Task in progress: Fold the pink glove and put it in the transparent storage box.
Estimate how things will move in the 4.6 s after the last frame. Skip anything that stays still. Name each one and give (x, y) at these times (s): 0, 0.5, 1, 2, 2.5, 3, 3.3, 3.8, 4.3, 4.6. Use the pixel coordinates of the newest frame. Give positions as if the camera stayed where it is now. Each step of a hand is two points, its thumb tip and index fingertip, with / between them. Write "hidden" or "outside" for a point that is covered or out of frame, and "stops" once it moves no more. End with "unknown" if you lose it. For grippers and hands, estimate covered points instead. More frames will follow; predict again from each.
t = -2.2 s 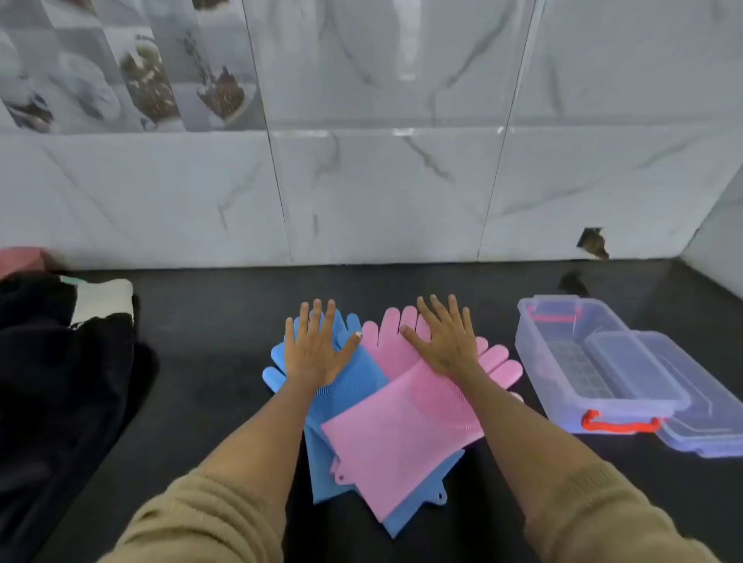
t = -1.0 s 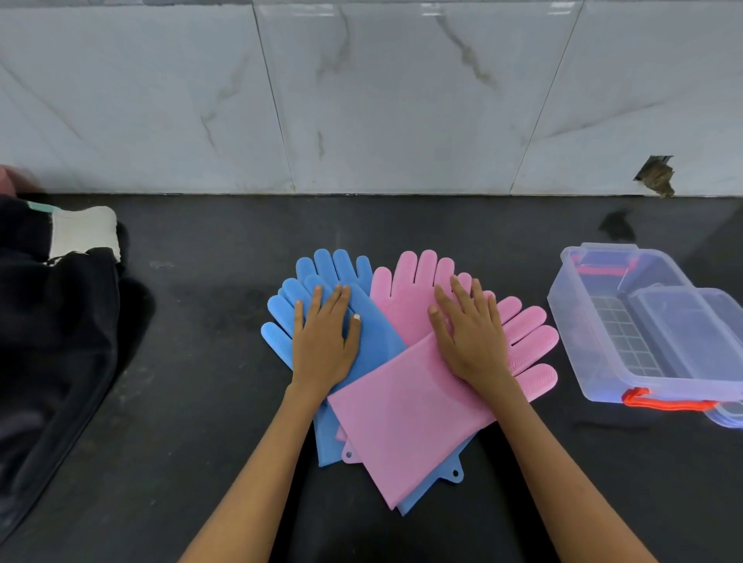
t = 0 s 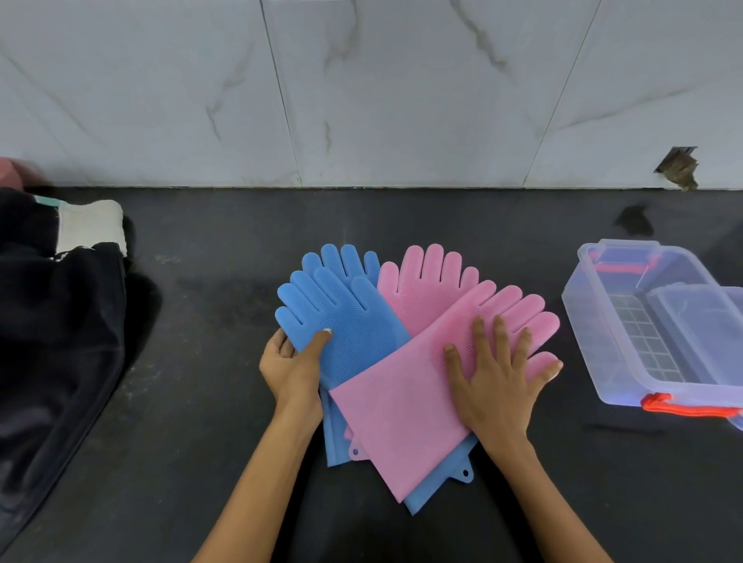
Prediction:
pink silicone glove: (435, 381) (434, 384) (371, 374) (206, 423) (217, 413) (317, 410) (419, 405) (480, 398) (477, 392) (477, 392)
pink silicone glove: (418, 313) (418, 313) (368, 308) (296, 338) (332, 362) stops
blue silicone glove: (362, 348) (365, 342) (303, 359) (111, 444) (132, 459) stops
blue silicone glove: (344, 267) (344, 267) (292, 285) (96, 367) (97, 354) stops
left hand: (330, 328)/(307, 319) (337, 331)/(327, 312) (271, 349)/(260, 338) (76, 447)/(5, 474) (201, 358)/(198, 374) (288, 343)/(281, 372) (384, 343)/(378, 351) (428, 336)/(429, 336) (301, 307)/(288, 304) (309, 315)/(305, 326)
right hand: (453, 346)/(481, 314) (443, 348)/(475, 310) (374, 342)/(399, 296) (199, 384)/(212, 350) (276, 370)/(287, 384) (376, 343)/(374, 359) (459, 342)/(459, 356) (523, 339)/(521, 348) (440, 333)/(439, 340) (390, 317)/(391, 329)

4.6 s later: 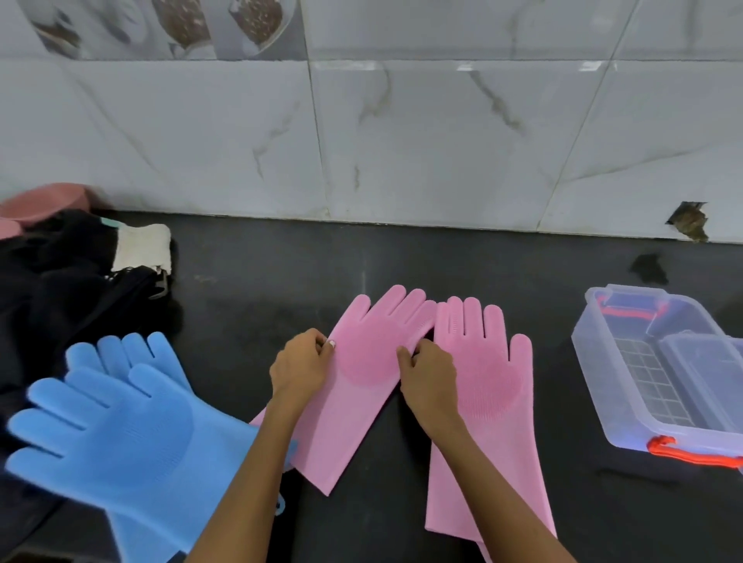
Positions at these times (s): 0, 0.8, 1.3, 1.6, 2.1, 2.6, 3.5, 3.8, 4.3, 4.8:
pink silicone glove: (488, 418) (488, 418) (488, 418) (478, 424) (400, 401) (386, 403) stops
pink silicone glove: (346, 385) (343, 385) (340, 387) (340, 387) (340, 387) (294, 370) (352, 321) (482, 378) (500, 396) (499, 403)
left hand: (328, 338)/(324, 348) (321, 345)/(323, 340) (417, 353)/(409, 357) (430, 364)/(425, 373) (349, 352)/(347, 357) (322, 347)/(293, 344) (356, 362)/(352, 347) (527, 457)/(529, 432) outside/(538, 554) (558, 505)/(549, 495)
right hand: (403, 344)/(404, 356) (374, 316)/(369, 321) (520, 365)/(537, 366) (518, 373)/(524, 372) (437, 351)/(439, 349) (388, 340)/(386, 336) (379, 266)/(374, 288) (503, 301)/(489, 311) (532, 331)/(532, 333) (532, 343)/(541, 340)

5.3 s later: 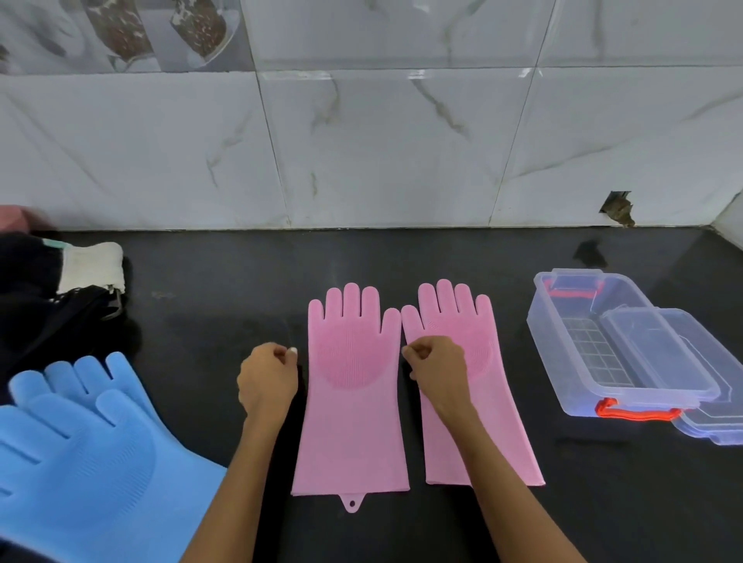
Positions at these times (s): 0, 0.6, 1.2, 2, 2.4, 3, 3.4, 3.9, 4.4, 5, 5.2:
pink silicone glove: (352, 395) (352, 389) (361, 394) (385, 380) (464, 355) (461, 382) (465, 385) (464, 387) (369, 378) stops
pink silicone glove: (470, 389) (470, 389) (470, 389) (470, 389) (470, 389) (470, 389) (470, 389) (461, 391) (369, 381) stops
left hand: (363, 326)/(358, 339) (315, 346)/(309, 353) (285, 333)/(283, 347) (358, 350)/(359, 317) (421, 332)/(431, 300) (420, 352)/(411, 377) (428, 362)/(417, 370) (433, 363)/(412, 370) (341, 360)/(327, 374) (332, 371)/(325, 374) (330, 368)/(325, 372)
right hand: (408, 347)/(405, 354) (396, 341)/(396, 345) (442, 319)/(441, 321) (386, 332)/(380, 328) (498, 302)/(482, 297) (495, 352)/(498, 361) (501, 360)/(500, 366) (504, 363)/(516, 357) (409, 351)/(411, 349) (405, 355)/(412, 356) (406, 357)/(412, 357)

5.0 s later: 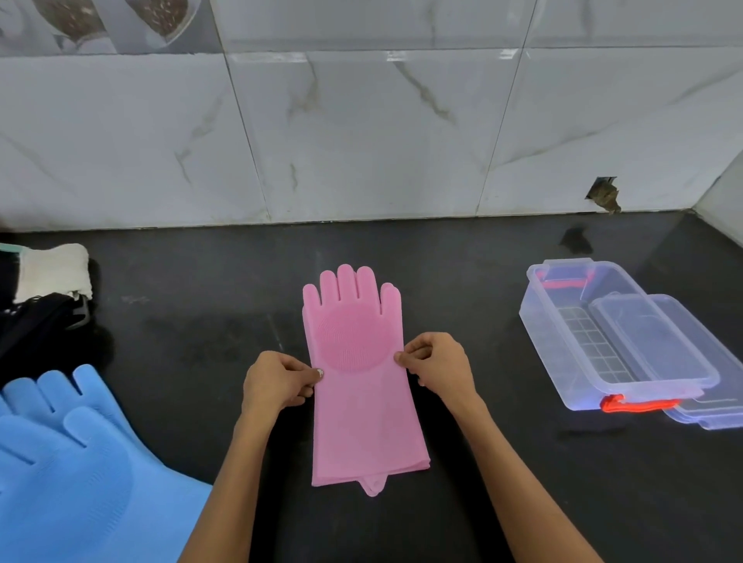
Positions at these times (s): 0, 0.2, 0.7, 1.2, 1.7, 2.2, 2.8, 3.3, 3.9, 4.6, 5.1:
pink silicone glove: (360, 378) (361, 380) (360, 379) (360, 379) (360, 377) (354, 323) (345, 301) (351, 308) (350, 307) (349, 306) (353, 325)
pink silicone glove: (360, 383) (361, 386) (360, 388) (359, 386) (359, 382) (353, 332) (344, 305) (347, 309) (346, 306) (344, 306) (348, 332)
left hand: (321, 375)/(314, 378) (319, 372)/(314, 376) (311, 367)/(304, 378) (304, 377)/(313, 373) (374, 288)/(363, 300) (300, 339)/(304, 341) (306, 329)/(314, 340) (317, 323)/(311, 347) (325, 308)/(319, 309) (309, 308)/(297, 301) (315, 332)/(304, 308)
right hand: (397, 354)/(404, 355) (397, 357)/(404, 356) (397, 355)/(399, 361) (421, 390)/(393, 373) (427, 379)/(397, 375) (400, 323)/(400, 327) (388, 301)/(388, 297) (402, 301)/(398, 324) (381, 306)/(391, 281) (383, 298)/(392, 278) (387, 327)/(390, 305)

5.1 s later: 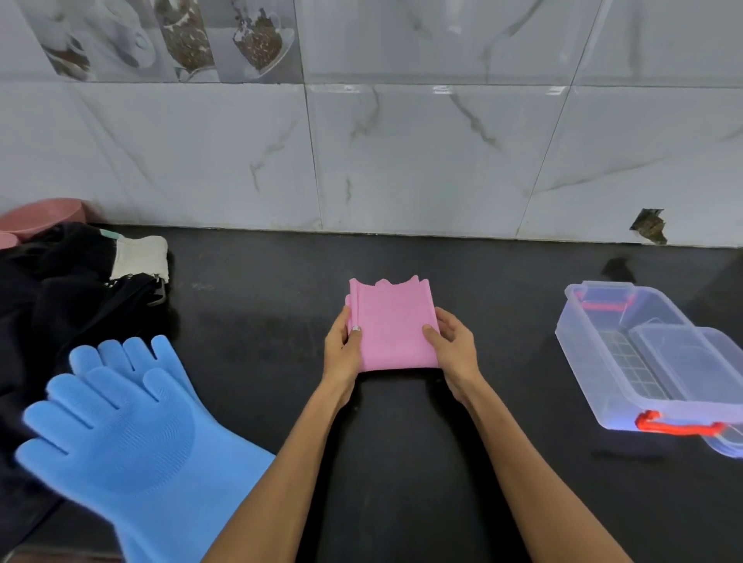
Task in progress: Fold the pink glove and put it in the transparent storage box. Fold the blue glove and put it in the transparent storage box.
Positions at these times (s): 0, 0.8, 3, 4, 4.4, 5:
pink silicone glove: (392, 325) (418, 395) (631, 363) stops
pink silicone glove: (390, 327) (415, 397) (625, 366) hidden hidden hidden
blue silicone glove: (157, 462) (157, 462) hidden (188, 472) (184, 471) (227, 455)
left hand: (358, 328)/(349, 306) (388, 387)/(370, 359) (589, 299)/(584, 265) (165, 403)/(127, 392) (85, 478)/(51, 485) (114, 459)/(86, 474)
right hand: (424, 329)/(429, 310) (460, 386)/(457, 362) (676, 327)/(645, 309) (266, 370)/(257, 355) (180, 405)/(195, 407) (241, 374)/(242, 389)

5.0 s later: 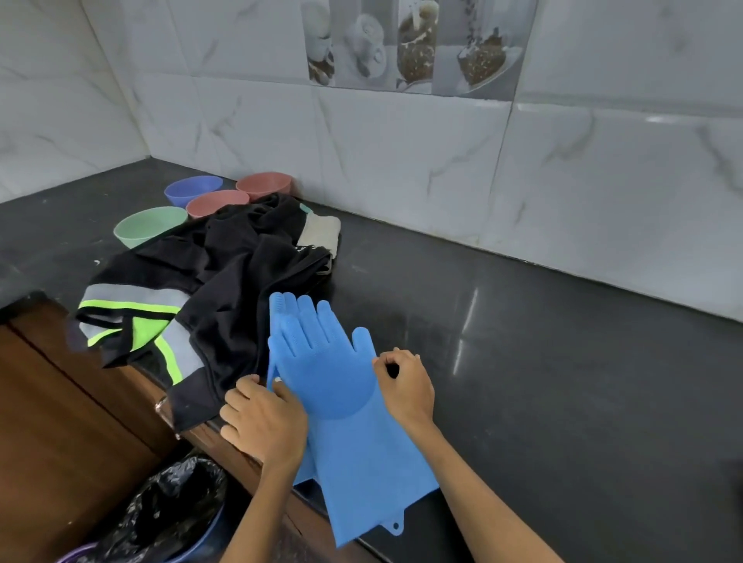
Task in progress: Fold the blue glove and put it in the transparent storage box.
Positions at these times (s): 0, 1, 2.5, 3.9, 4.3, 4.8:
blue silicone glove: (351, 424) (490, 422) stops
blue silicone glove: (284, 389) (284, 389) (331, 399) (607, 481) (616, 485) (626, 485)
left hand: (275, 388)/(256, 390) (452, 357)/(450, 360) (298, 363)/(285, 361) (574, 415)/(556, 401) (575, 421)/(555, 415) (442, 356)/(433, 365)
right hand: (379, 359)/(375, 372) (551, 399)/(545, 408) (350, 348)/(347, 352) (667, 462)/(673, 465) (665, 461)/(674, 468) (552, 409)/(546, 427)

